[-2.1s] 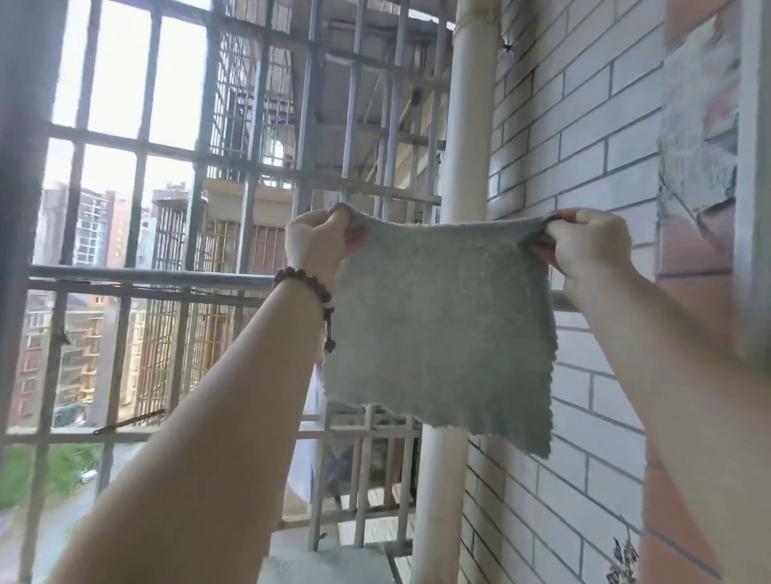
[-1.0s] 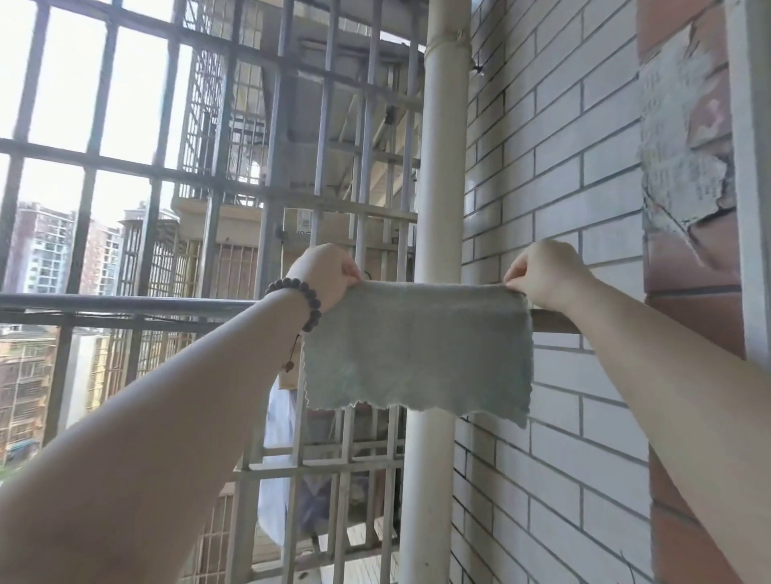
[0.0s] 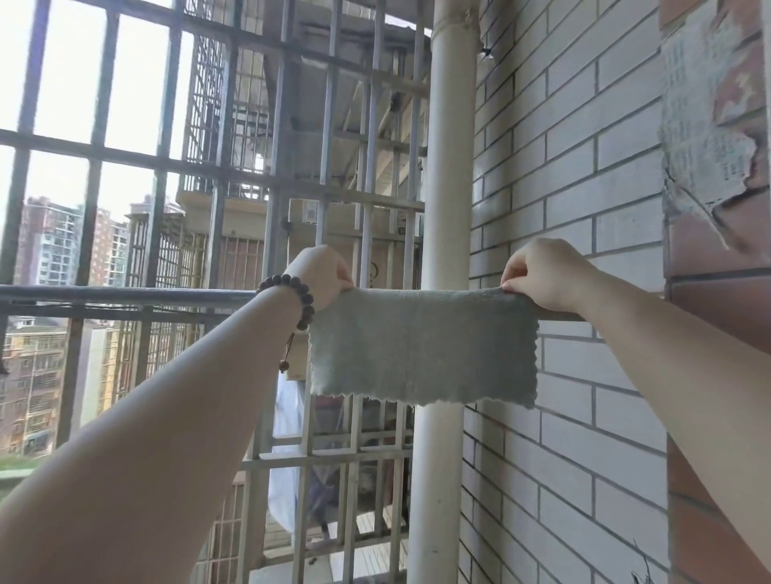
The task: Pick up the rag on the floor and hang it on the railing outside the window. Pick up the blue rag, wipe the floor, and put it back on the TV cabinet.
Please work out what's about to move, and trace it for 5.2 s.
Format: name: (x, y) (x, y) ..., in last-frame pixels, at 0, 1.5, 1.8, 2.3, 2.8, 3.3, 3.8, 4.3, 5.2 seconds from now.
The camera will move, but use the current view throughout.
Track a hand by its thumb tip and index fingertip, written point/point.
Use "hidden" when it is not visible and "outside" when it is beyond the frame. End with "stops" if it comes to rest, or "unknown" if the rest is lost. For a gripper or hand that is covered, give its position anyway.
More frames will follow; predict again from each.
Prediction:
left hand: (351, 279)/(348, 285) (307, 372)/(299, 367) (306, 426)/(284, 397) outside/(283, 583) outside unknown
right hand: (502, 283)/(504, 293) (507, 391)/(519, 380) (527, 426)/(548, 399) outside outside unknown

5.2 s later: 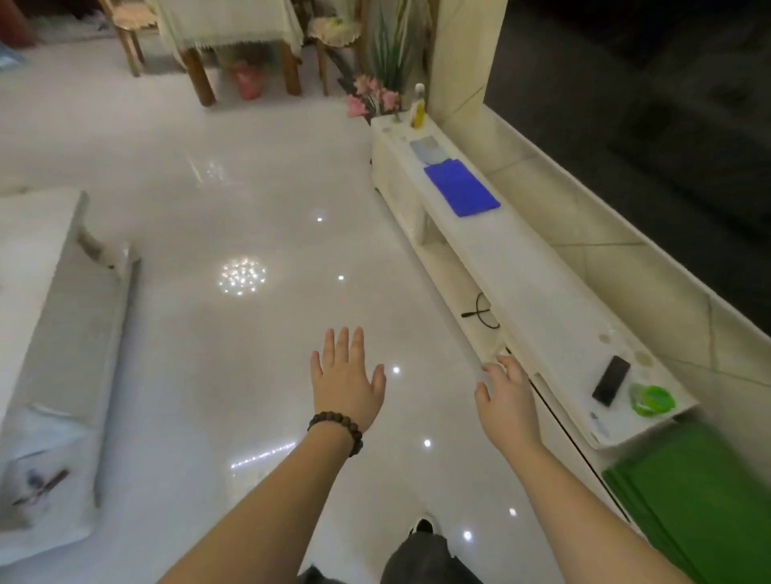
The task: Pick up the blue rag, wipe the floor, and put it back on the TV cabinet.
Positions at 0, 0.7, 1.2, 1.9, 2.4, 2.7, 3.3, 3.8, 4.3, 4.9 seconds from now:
blue rag: (461, 188) (461, 188) (461, 188) (461, 188) (459, 190) (457, 169) (447, 176) (451, 190) (437, 149) (341, 109)
left hand: (378, 357)/(353, 323) (371, 186)/(357, 169) (392, 135)/(388, 123) (429, 155)/(437, 147) (430, 182)/(440, 178) (429, 184)/(439, 181) (421, 170)/(429, 165) (416, 169)/(423, 164) (402, 126)/(405, 120) (291, 89)/(282, 84)
right hand: (484, 386)/(485, 372) (438, 211)/(440, 207) (435, 159)/(441, 158) (462, 185)/(473, 188) (469, 207)/(470, 210) (469, 176)/(471, 175) (435, 160)/(444, 172) (440, 185)/(453, 183) (425, 150)/(434, 140) (333, 107)/(333, 99)

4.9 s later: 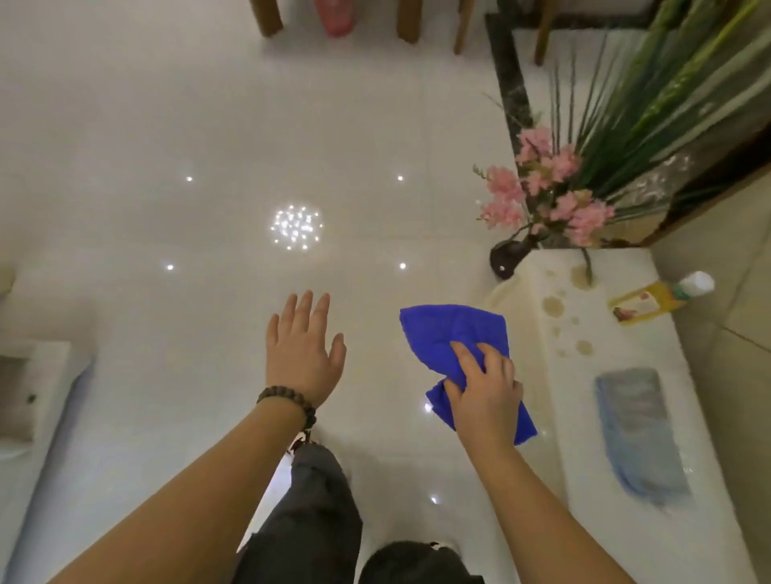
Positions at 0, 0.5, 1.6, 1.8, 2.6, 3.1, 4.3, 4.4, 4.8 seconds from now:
blue rag: (467, 361) (248, 244) (247, 237) (253, 246) (265, 228) (198, 226) (241, 229) (255, 218) (275, 205)
left hand: (339, 329)/(322, 289) (97, 264)/(67, 243) (205, 260)/(184, 255) (222, 266)/(200, 262) (213, 258)/(191, 255) (203, 252)/(183, 254) (203, 251)/(181, 251) (202, 250)/(180, 251) (228, 268)/(203, 269)
right hand: (444, 396)/(455, 355) (202, 246)/(203, 213) (231, 244)/(228, 228) (234, 251)/(231, 234) (238, 235)/(237, 220) (180, 233)/(174, 222) (223, 233)/(221, 228) (233, 218)/(234, 213) (249, 207)/(255, 201)

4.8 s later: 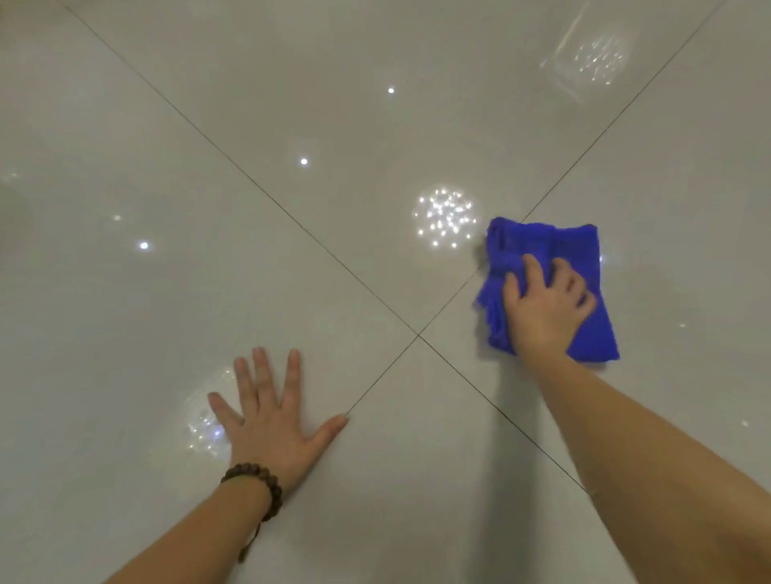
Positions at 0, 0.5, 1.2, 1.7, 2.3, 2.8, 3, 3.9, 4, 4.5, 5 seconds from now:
blue rag: (546, 291) (433, 325) (538, 309) (463, 333) (438, 390) (392, 537) (398, 516) (269, 386) (261, 359) (565, 483) outside
left hand: (341, 410)/(286, 352) (355, 434)/(288, 350) (353, 433)/(289, 350) (354, 432)/(285, 349) (346, 442)/(289, 350) (225, 583)/(165, 485) (212, 568)/(114, 493) (171, 569)/(61, 488) (172, 566)/(62, 487) (170, 577)/(69, 488) (177, 579)/(81, 487)
right hand: (513, 277)/(527, 265) (382, 342)/(401, 294) (495, 303)/(516, 278) (427, 345)/(435, 307) (400, 418)/(406, 375) (339, 566)/(362, 496) (342, 545)/(365, 478) (226, 416)/(235, 369) (219, 390)/(229, 347) (504, 465)/(542, 436) (544, 581)/(587, 566)

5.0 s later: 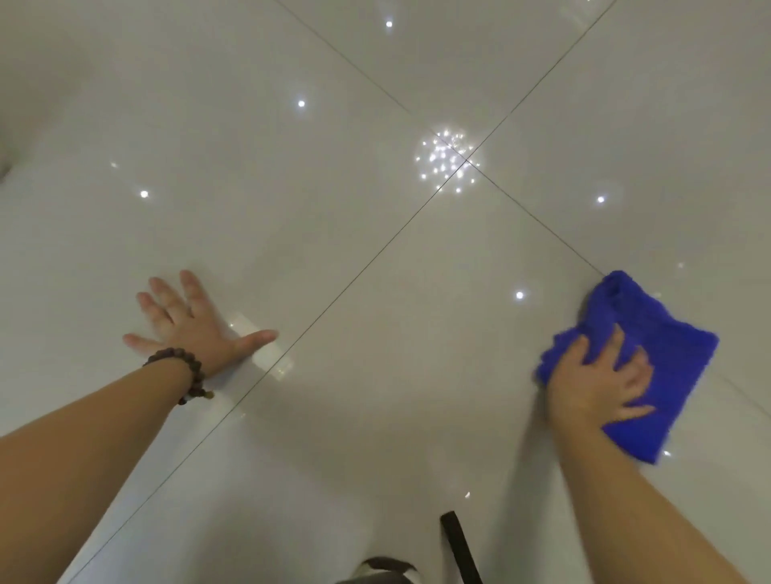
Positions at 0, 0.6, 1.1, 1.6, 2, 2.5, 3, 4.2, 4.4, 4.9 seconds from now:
blue rag: (630, 364) (502, 376) (293, 291) (179, 253) (155, 178) (180, 114) (241, 241) (207, 403) (335, 337) (338, 446)
left hand: (282, 334)/(189, 273) (246, 453)/(166, 412) (134, 432)/(46, 410) (119, 374)/(17, 358) (117, 373)/outside (114, 375)/(9, 358) (112, 373)/(11, 356) (141, 580)/(34, 530) (146, 579)/(36, 532) outside
right hand: (576, 340)/(610, 332) (450, 376)/(481, 344) (245, 319)/(260, 275) (144, 295)/(147, 250) (113, 216)/(126, 178) (133, 138)/(154, 105) (203, 272)/(220, 239) (173, 440)/(174, 384) (293, 348)/(317, 302) (295, 452)/(319, 408)

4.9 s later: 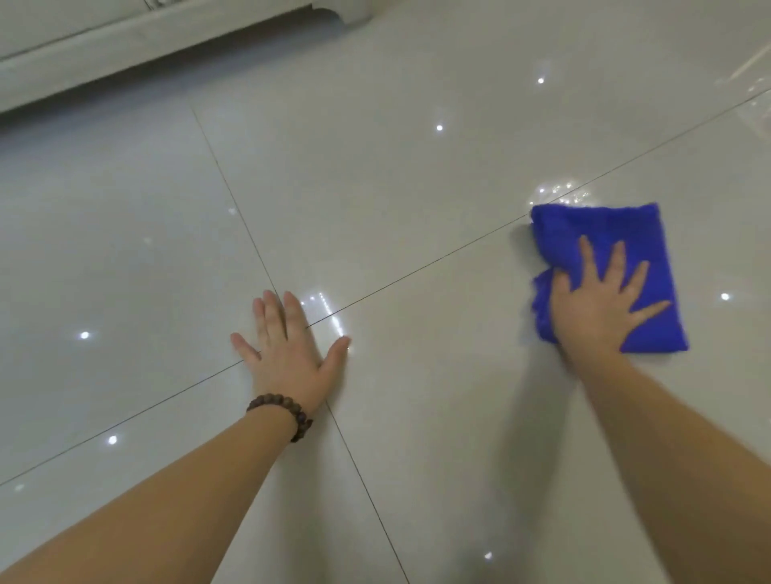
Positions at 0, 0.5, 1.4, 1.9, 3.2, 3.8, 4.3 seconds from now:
blue rag: (606, 278) (527, 291) (429, 237) (261, 227) (163, 159) (400, 226) (434, 308)
left hand: (344, 335)/(286, 294) (238, 350)/(205, 315) (171, 271)/(155, 223) (186, 262)/(166, 220) (194, 273)/(176, 238) (185, 258)/(160, 213) (186, 264)/(160, 216)
right hand: (559, 273)/(587, 246) (476, 288)/(503, 255) (386, 236)/(414, 205) (226, 249)/(239, 208) (147, 188)/(144, 164) (364, 235)/(390, 207) (387, 304)/(422, 278)

